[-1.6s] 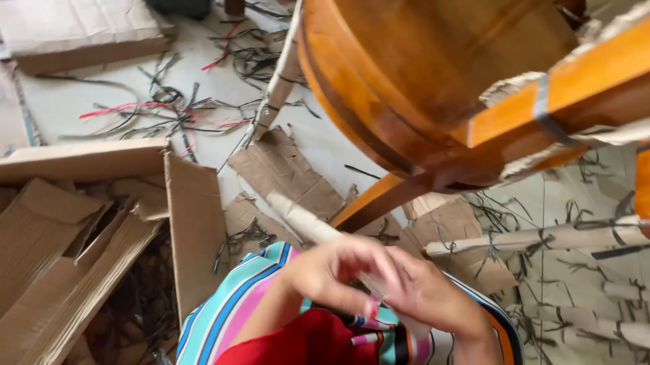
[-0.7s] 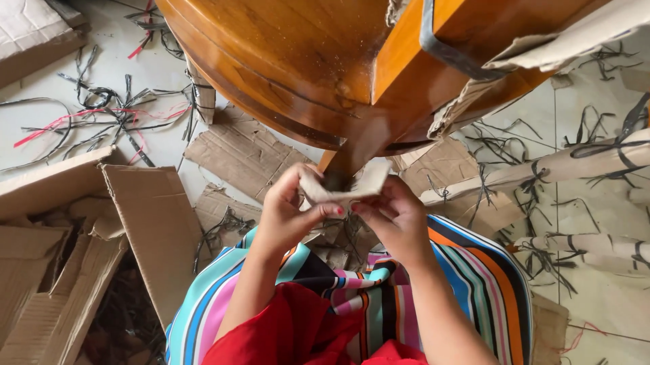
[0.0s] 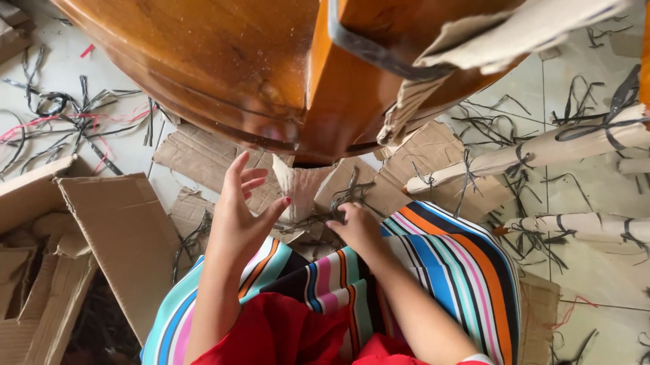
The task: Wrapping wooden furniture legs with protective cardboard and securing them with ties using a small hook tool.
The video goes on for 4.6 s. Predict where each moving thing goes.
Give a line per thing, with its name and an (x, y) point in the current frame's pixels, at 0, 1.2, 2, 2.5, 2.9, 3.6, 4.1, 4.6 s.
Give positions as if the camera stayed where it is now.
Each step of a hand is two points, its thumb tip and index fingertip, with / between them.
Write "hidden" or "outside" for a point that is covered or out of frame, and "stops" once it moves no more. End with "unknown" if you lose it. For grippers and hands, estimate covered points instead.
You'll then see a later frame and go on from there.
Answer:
black plastic tie: (339, 208) (345, 165) (260, 157) (276, 208) (316, 196) (345, 219) (345, 199) (333, 188)
left hand: (288, 202)/(243, 155) (267, 143)/(293, 148) (189, 163)/(206, 161) (274, 224)/(290, 226) (334, 258)/(348, 245) (315, 191)/(320, 186) (324, 193)/(335, 187) (322, 193)/(332, 181)
right hand: (330, 225)/(339, 212) (344, 165)/(342, 184) (331, 190)/(355, 168) (303, 175)/(339, 182) (317, 194)/(341, 206) (337, 221)/(334, 206) (331, 239)/(336, 217) (349, 191)/(342, 187)

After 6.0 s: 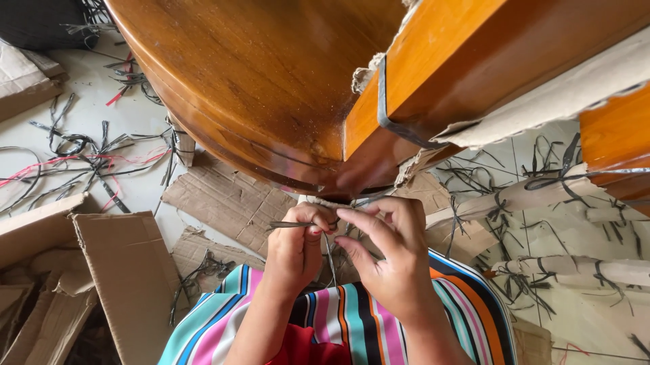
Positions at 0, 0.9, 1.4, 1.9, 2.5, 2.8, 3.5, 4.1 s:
black plastic tie: (323, 227) (315, 247) (322, 242) (330, 246) (343, 222) (344, 233) (328, 211) (344, 207)
left hand: (312, 226)/(323, 227) (332, 240)/(342, 222) (333, 229)/(345, 232) (339, 231)/(348, 235) (343, 232)/(348, 242) (343, 234)/(348, 241) (314, 223)/(315, 234) (333, 221)/(346, 218)
right hand: (340, 232)/(343, 210) (329, 247)/(326, 239) (362, 217)/(351, 216) (349, 212)/(343, 218) (366, 213)/(365, 210) (365, 215)/(354, 215) (355, 200)/(355, 205) (352, 198)/(352, 210)

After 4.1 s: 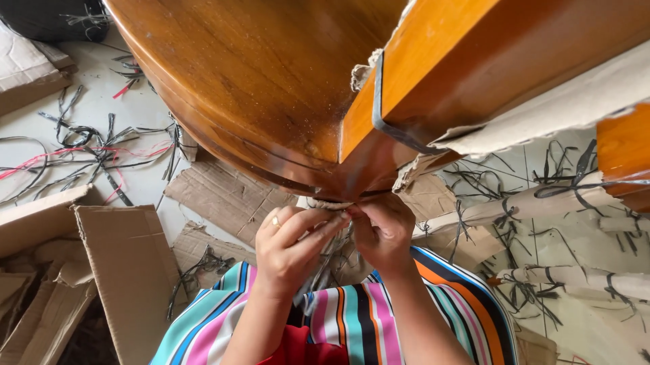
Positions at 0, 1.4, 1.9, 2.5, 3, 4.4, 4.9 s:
left hand: (331, 224)/(344, 222) (335, 222)/(336, 223) (338, 224)/(323, 217) (337, 220)/(311, 217) (334, 222)/(320, 220) (290, 256)/(277, 248) (293, 250)/(283, 243)
right hand: (353, 201)/(352, 213) (353, 226)/(351, 225) (356, 225)/(352, 215) (357, 221)/(347, 222) (353, 224)/(344, 220) (352, 261)/(342, 256) (342, 256)/(342, 256)

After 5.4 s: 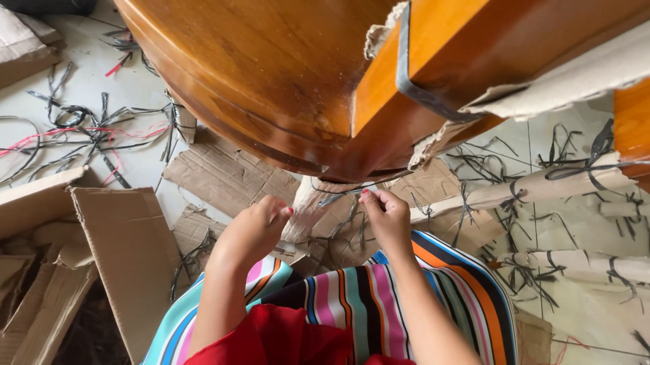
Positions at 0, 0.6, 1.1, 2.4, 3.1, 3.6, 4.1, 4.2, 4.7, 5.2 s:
black plastic tie: (355, 208) (347, 197) (328, 224) (319, 219) (314, 224) (324, 218) (339, 213) (339, 223) (334, 217) (332, 213)
left hand: (287, 211)/(283, 209) (287, 164)/(299, 169) (318, 222)/(316, 219) (306, 210)/(309, 206) (315, 242)/(320, 249) (310, 233)/(312, 241) (319, 220)/(327, 220) (325, 220)/(330, 217) (322, 221)/(324, 225) (321, 219)/(323, 221)
right hand: (366, 194)/(360, 201) (349, 197)/(354, 213) (342, 225)/(337, 222) (343, 225)/(330, 223) (327, 232)/(322, 227) (350, 197)/(350, 195) (353, 217)/(353, 218) (349, 229)/(348, 229) (329, 215)/(335, 202) (343, 212)/(336, 211)

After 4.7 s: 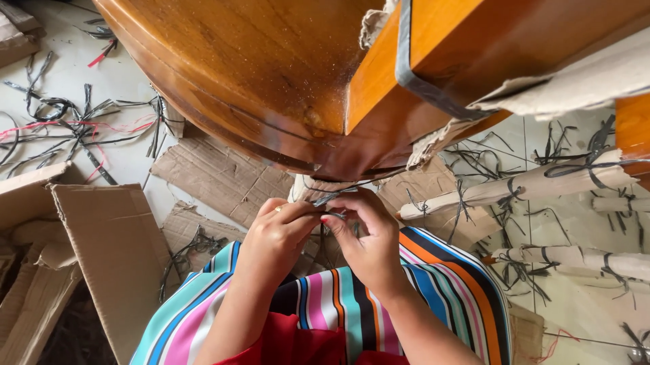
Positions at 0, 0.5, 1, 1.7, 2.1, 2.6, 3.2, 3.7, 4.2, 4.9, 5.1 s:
black plastic tie: (329, 215) (326, 211) (323, 218) (323, 213) (318, 213) (322, 211) (326, 208) (319, 211) stops
left hand: (316, 219)/(319, 223) (315, 216)/(317, 219) (294, 226)/(293, 198) (316, 222)/(291, 199) (308, 219)/(280, 196) (311, 219)/(291, 206) (311, 213)/(314, 212) (311, 219)/(306, 213) (300, 216)/(296, 217) (305, 234)/(309, 241) (299, 220)/(303, 216)
right hand: (324, 213)/(330, 200) (338, 209)/(331, 208) (334, 225)/(323, 212) (331, 216)/(322, 215) (328, 215)/(323, 217) (334, 210)/(328, 213) (338, 210)/(329, 203) (326, 211)/(323, 209) (324, 212)/(322, 210) (341, 198)/(343, 178) (343, 202)/(343, 181)

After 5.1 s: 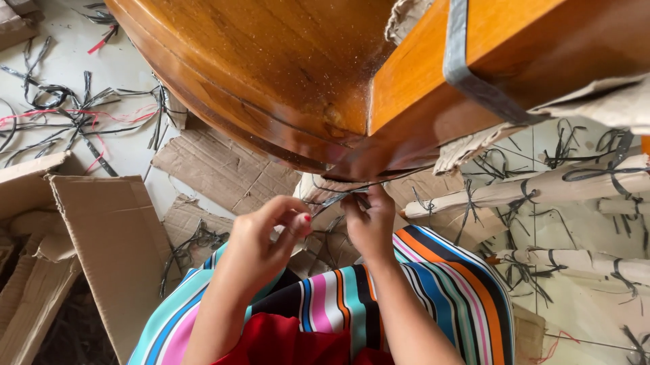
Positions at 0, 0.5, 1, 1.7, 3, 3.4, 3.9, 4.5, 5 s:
black plastic tie: (321, 209) (333, 203) (354, 212) (349, 207) (338, 213) (331, 208) (333, 207) (325, 206) (324, 209)
left hand: (306, 219)/(310, 215) (328, 232)/(330, 234) (339, 219)/(345, 218) (331, 219)/(340, 218) (333, 224)/(305, 219) (330, 219)/(303, 191) (331, 218)/(304, 188) (319, 221)/(295, 182) (292, 264)/(277, 235)
right hand: (350, 201)/(351, 179) (347, 200)/(350, 201) (351, 212)/(350, 213) (350, 207)/(349, 202) (343, 208)/(339, 207) (339, 209)/(332, 207) (340, 217)/(333, 207) (344, 197)/(351, 192) (356, 218)/(355, 215)

